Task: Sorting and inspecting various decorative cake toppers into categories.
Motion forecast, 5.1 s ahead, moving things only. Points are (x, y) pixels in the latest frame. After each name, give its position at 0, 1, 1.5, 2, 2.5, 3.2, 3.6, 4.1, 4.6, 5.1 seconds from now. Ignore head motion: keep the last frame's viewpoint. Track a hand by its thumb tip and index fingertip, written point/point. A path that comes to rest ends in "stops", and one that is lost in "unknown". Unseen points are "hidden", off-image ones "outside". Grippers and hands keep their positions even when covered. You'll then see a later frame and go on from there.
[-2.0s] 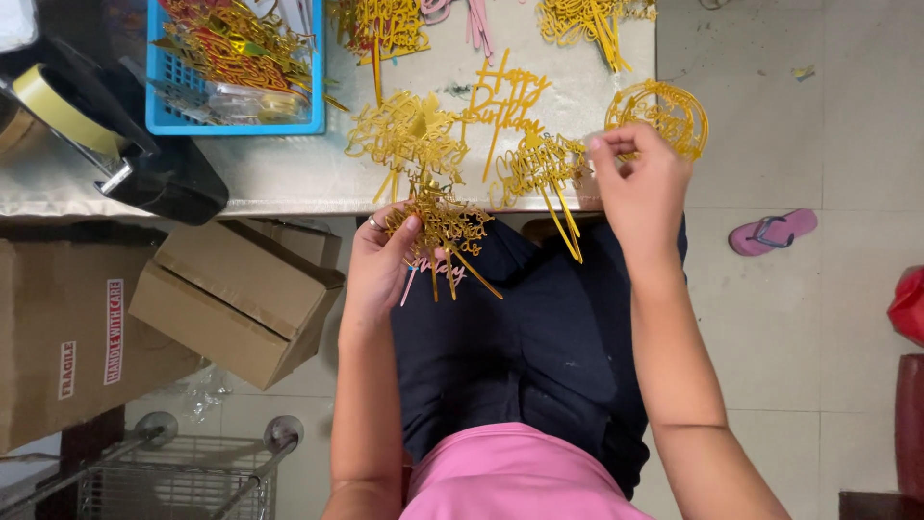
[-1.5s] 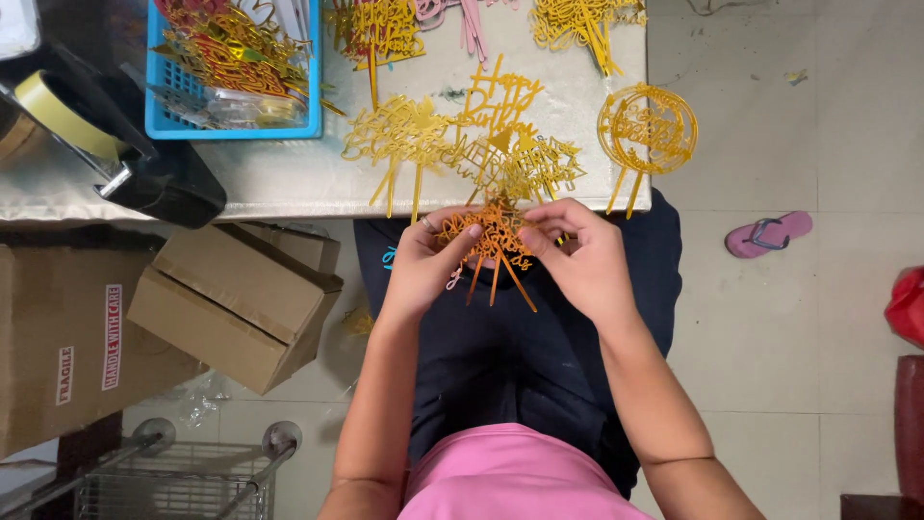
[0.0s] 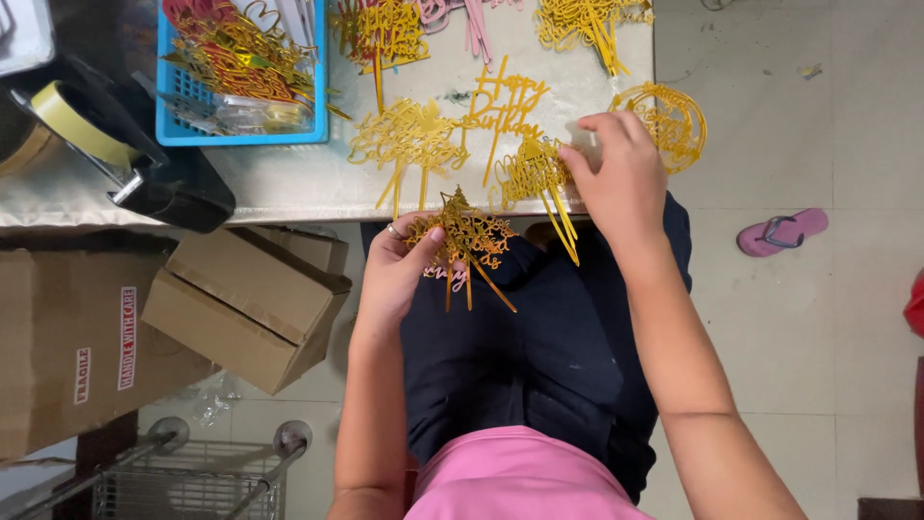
bunch of gold Christmas toppers: (462, 235) (469, 227) (447, 227) (452, 227) (458, 223) (489, 214) (480, 215) hidden hidden hidden
gold Merry Christmas topper: hidden (530, 205) (545, 165) (535, 169) hidden hidden hidden hidden hidden hidden
gold Merry Christmas topper: hidden hidden hidden hidden hidden (509, 214) (502, 219) (509, 245) (632, 209) (601, 200)
gold Merry Christmas topper: hidden hidden hidden hidden hidden hidden hidden (489, 201) (456, 206) (518, 303)
left hand: (439, 233)/(445, 216) (459, 216)/(458, 205) (425, 217)/(422, 204) (435, 219)/(431, 206) (439, 214)/(435, 201) (477, 218)/(465, 189) (466, 219)/(452, 191) (452, 209)/(439, 185) (416, 206)/(410, 197) (537, 251)/(553, 249)
right hand: (566, 148)/(585, 126) (574, 200)/(567, 201) (573, 147)/(574, 142) (560, 148)/(574, 136) (632, 145)/(637, 130) (539, 235)/(537, 221) (546, 240)/(542, 234) (551, 249)/(544, 245) (619, 235)/(614, 228) (596, 231)/(594, 235)

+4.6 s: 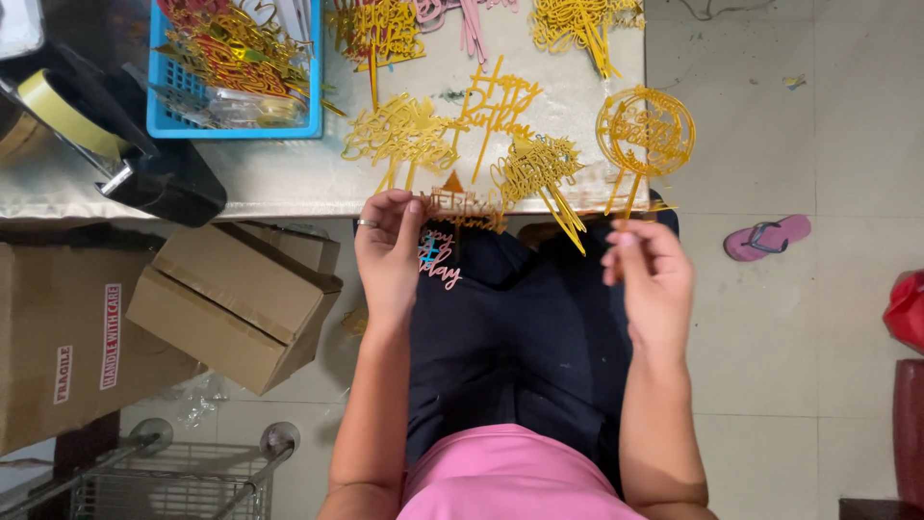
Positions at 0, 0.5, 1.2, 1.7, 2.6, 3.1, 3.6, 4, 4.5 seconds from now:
gold Merry Christmas topper: (630, 211) (599, 201) (610, 225) (611, 218) (557, 193) hidden hidden hidden hidden
gold Merry Christmas topper: (456, 205) (517, 302) (531, 273) (519, 286) (519, 286) (519, 286) (518, 261) (562, 224) (614, 219)
stack of gold Merry Christmas toppers: (537, 166) (537, 166) (533, 164) (507, 162) (552, 182) stops
left hand: (416, 205)/(410, 196) (535, 251)/(551, 250) (548, 207)/(559, 226) (527, 222)/(533, 231) (556, 241)/(553, 256) (527, 220)/(524, 243) (501, 186)/(487, 183) (525, 253)/(524, 228) (539, 231)/(549, 242)
right hand: (617, 237)/(612, 229) (594, 232)/(592, 236) (603, 240)/(588, 233) (615, 241)/(605, 241) (589, 225)/(561, 222) (589, 232)/(569, 223) (530, 281)/(540, 266) (590, 213)/(594, 194) (652, 211)/(649, 195)

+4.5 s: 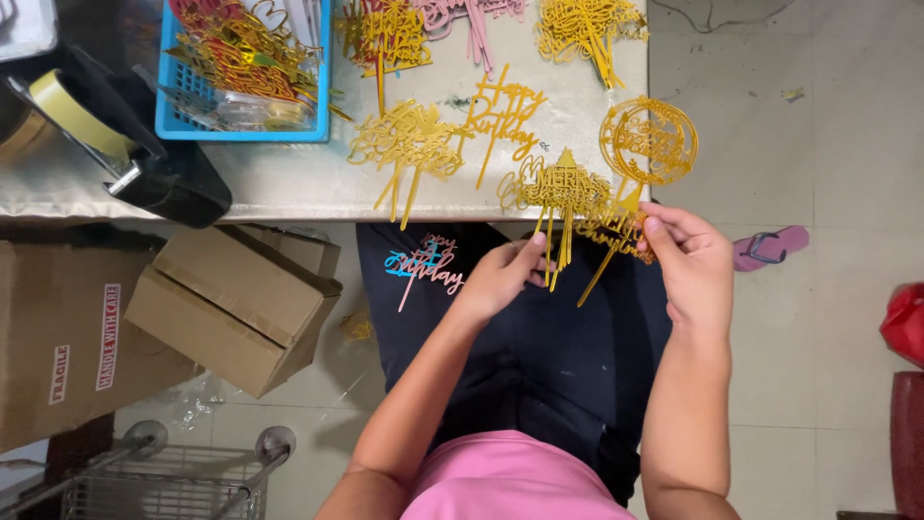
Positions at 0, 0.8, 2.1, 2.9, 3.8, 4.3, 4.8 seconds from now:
gold Merry Christmas topper: (615, 231) (553, 174) hidden hidden hidden hidden hidden
stack of gold Merry Christmas toppers: (557, 188) (549, 179) (533, 167) stops
red and gold Happy New Year topper: (248, 61) (248, 61) (223, 43) (177, 27) (504, 136) (513, 159) (540, 179)
left hand: (539, 239)/(548, 250) (544, 233)/(562, 241) (241, 62)/outside outside (302, 46)/(366, 62) (473, 197)/(472, 193) (472, 192)/(481, 205)
right hand: (651, 223)/(648, 207) (580, 164)/(586, 157) (681, 267)/(682, 260) (680, 237)/(682, 232) (521, 204)/(507, 199) (526, 208)/(519, 208) (547, 204)/(545, 200)

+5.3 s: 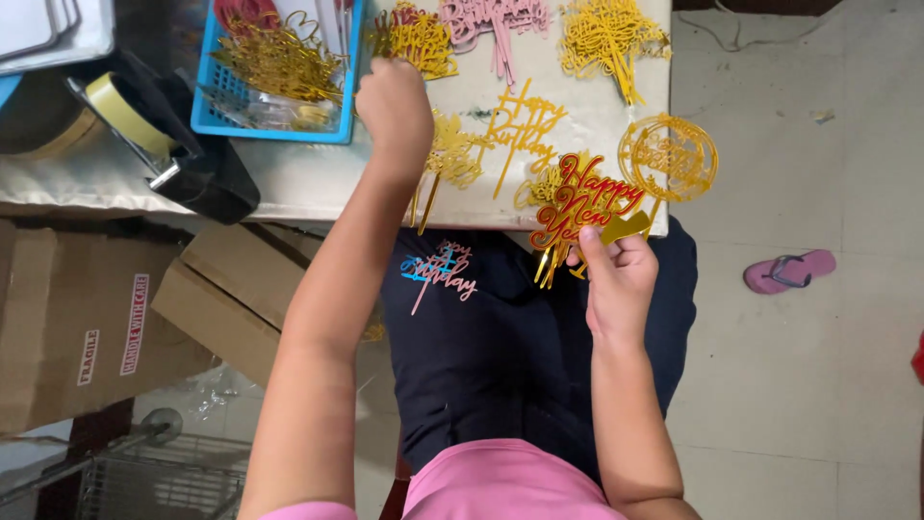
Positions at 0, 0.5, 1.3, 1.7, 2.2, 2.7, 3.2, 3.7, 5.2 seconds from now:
red and gold Happy New Year topper: (588, 204) (581, 202) (506, 121) (428, 42) (405, 42) stops
bunch of assorted gold toppers: (279, 64) (279, 64) (279, 64) (279, 64) (296, 80) (296, 76) (275, 67) (238, 15) (600, 188)
blue plastic basket: (279, 62) (279, 62) (292, 77) (276, 68) (267, 64) stops
left hand: (395, 74)/(395, 79) (394, 68)/(399, 71) (356, 157)/(347, 142) (358, 152)/(351, 136) (295, 105)/(246, 42) (290, 95)/(244, 38) (253, 69)/(232, 33) (193, 8)/(152, 0) (526, 191)/(532, 156)
right hand: (590, 228)/(590, 222) (585, 230)/(584, 232) (551, 116)/(542, 110) (451, 72)/(457, 55) (507, 139)/(513, 121) (554, 177)/(551, 160) (596, 197)/(588, 186) (607, 190)/(604, 173) (609, 208)/(601, 193)

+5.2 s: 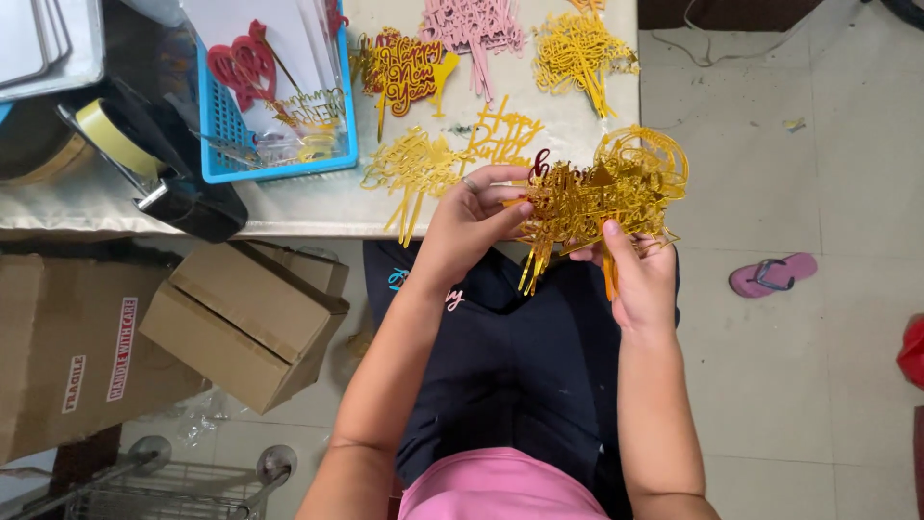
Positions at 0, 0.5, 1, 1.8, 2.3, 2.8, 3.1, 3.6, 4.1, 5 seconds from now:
bunch of assorted gold toppers: (599, 202) (578, 214) (568, 214) (611, 195) (641, 175) (647, 188) (649, 186) (635, 192) (643, 194) (643, 188)
red script Happy New Year topper: (556, 173) (531, 190) (532, 192) (490, 179) (448, 185) (419, 160) (432, 121) (414, 81) (424, 47) (410, 59)
left hand: (527, 207)/(530, 173) (527, 214)/(514, 188) (510, 203)/(505, 189) (452, 173)/(455, 163) (429, 171)/(435, 146) (431, 134)/(444, 131) (411, 109)/(427, 71) (380, 88)/(380, 58) (390, 78)/(387, 58) (373, 42)/(371, 45)
right hand: (608, 221)/(599, 206) (598, 232)/(600, 206) (580, 232)/(574, 201) (607, 218)/(596, 200) (648, 209)/(629, 198) (650, 219)/(639, 204) (651, 219)/(638, 205) (642, 228)/(623, 211) (648, 228)/(631, 214) (652, 223)/(633, 210)

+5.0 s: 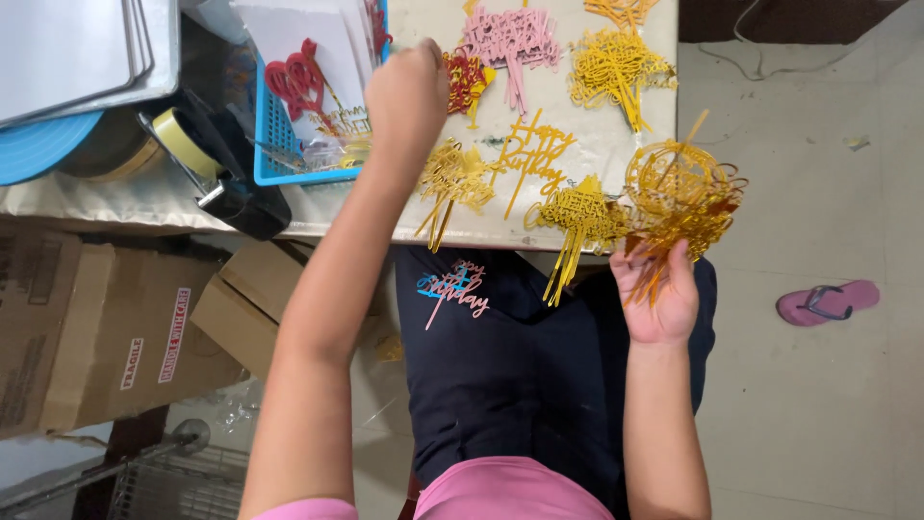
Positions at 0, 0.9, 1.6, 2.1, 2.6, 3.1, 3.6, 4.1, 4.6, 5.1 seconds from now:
bunch of assorted gold toppers: (681, 207) (686, 212) (795, 235) (819, 249) (733, 229) (661, 232) (632, 227) (608, 227) (667, 234) (591, 263)
gold Merry Christmas topper: hidden (527, 151) (579, 76) (617, 169) (602, 205) hidden hidden hidden hidden hidden
thin gold script topper: hidden hidden hidden hidden hidden (661, 212) (610, 201) (592, 199) (560, 176) (517, 156)
left hand: (423, 64)/(421, 67) (502, 157)/(509, 141) (584, 76)/(601, 43) (616, 159)/(633, 132) (596, 189)/(595, 163) (571, 242)/(576, 228) (534, 233)/(540, 222) (521, 231)/(522, 217) (499, 225)/(499, 210) (466, 223)/(465, 210)
right hand: (689, 242)/(669, 228) (678, 239)/(667, 221) (774, 257)/(765, 242) (797, 273)/(783, 255) (723, 254)/(716, 235) (658, 253)/(649, 232) (637, 249)/(638, 228) (619, 256)/(621, 231) (639, 260)/(683, 219) (585, 289)/(595, 274)

